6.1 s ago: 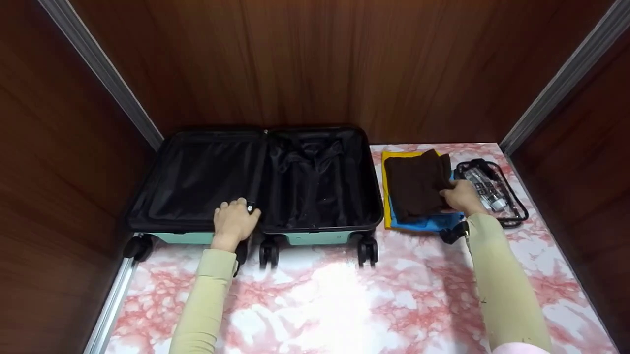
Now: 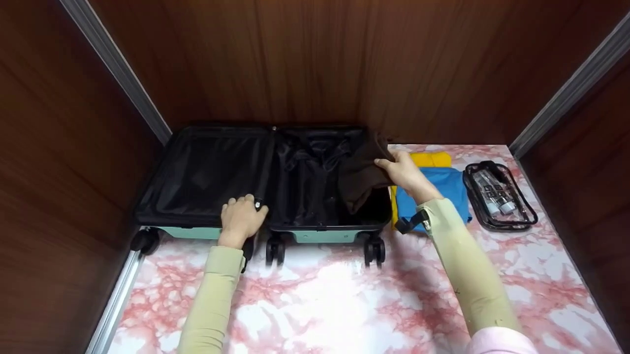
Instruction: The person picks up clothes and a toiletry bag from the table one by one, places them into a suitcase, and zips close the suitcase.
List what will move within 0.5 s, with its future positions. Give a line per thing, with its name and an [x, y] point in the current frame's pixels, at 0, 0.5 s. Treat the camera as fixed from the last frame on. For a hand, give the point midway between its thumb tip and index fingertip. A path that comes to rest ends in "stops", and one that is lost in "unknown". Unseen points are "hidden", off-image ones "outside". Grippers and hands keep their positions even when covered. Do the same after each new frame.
folded dark brown garment: [362, 173] [344, 173]
right hand: [378, 155] [358, 156]

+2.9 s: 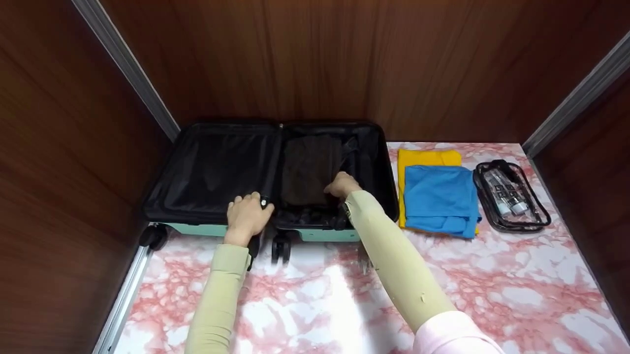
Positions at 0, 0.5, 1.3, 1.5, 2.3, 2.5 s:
right hand: [334, 185] [334, 186] [334, 163] [333, 159] [338, 142] [342, 139]

